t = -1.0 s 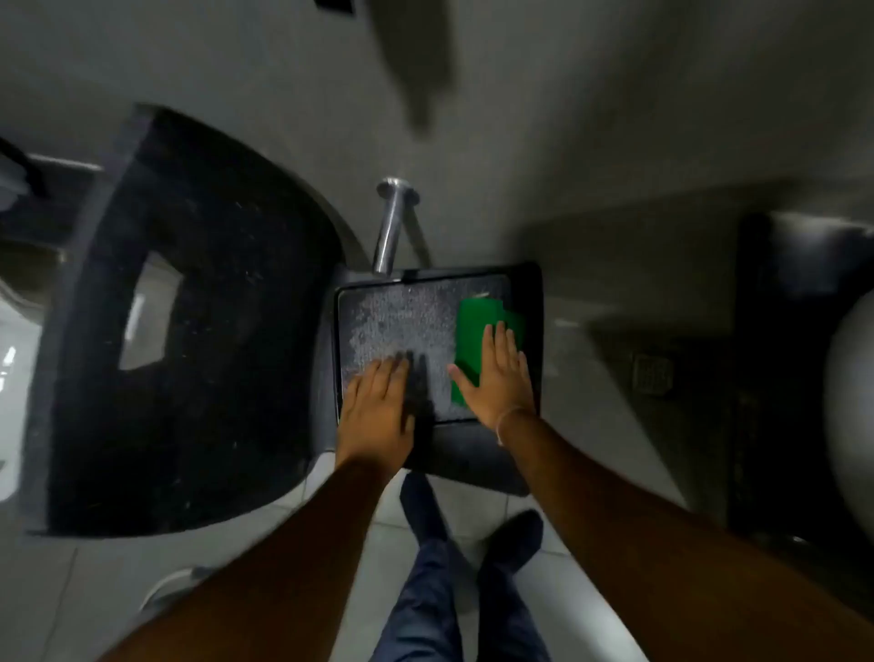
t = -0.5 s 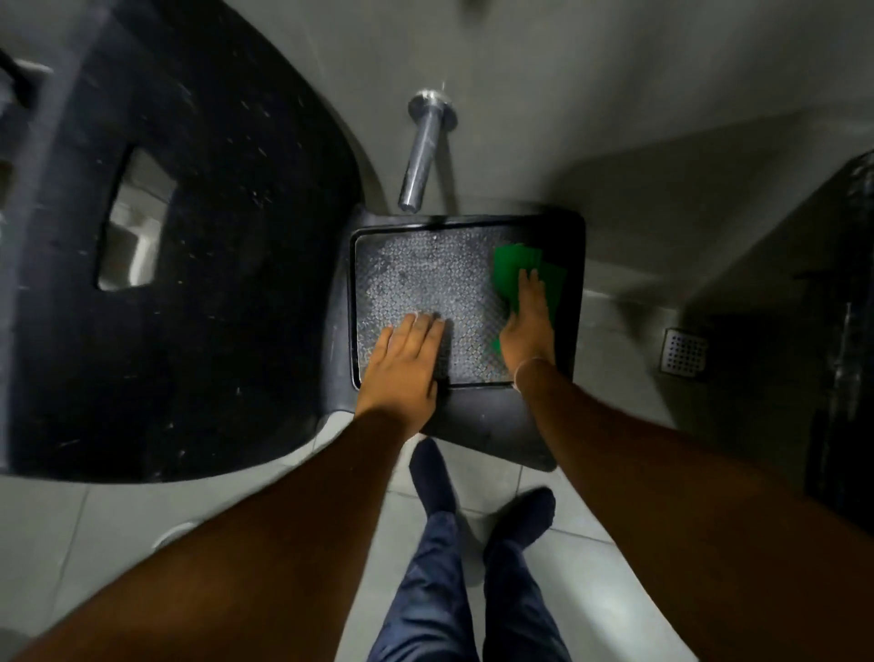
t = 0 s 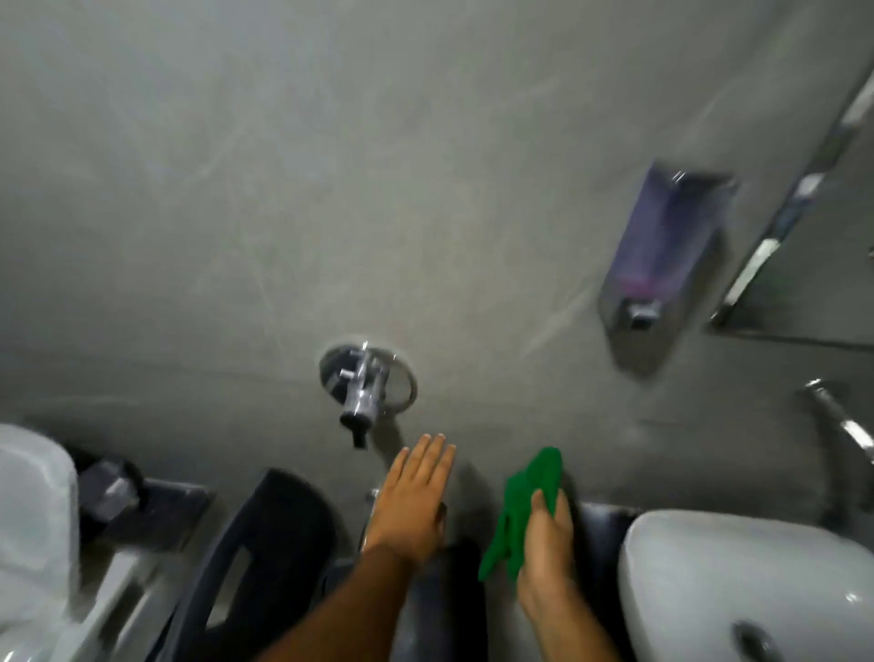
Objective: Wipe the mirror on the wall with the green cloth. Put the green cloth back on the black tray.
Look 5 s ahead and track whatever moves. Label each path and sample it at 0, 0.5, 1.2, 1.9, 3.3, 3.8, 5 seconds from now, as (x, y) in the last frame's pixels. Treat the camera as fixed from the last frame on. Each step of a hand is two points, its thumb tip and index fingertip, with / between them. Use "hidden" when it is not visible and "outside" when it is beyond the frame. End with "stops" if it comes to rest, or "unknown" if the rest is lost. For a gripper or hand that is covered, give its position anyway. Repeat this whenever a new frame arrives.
green cloth: (524, 508) (872, 261) (791, 305) outside outside outside (457, 491)
left hand: (436, 505)/(448, 439) (700, 143)/(702, 42) outside (787, 10)/outside (791, 7)/outside (784, 24)/outside (416, 488)/(411, 438)
right hand: (529, 501)/(530, 479) (861, 244)/outside (726, 329)/(792, 294) outside outside outside (473, 466)/(475, 446)

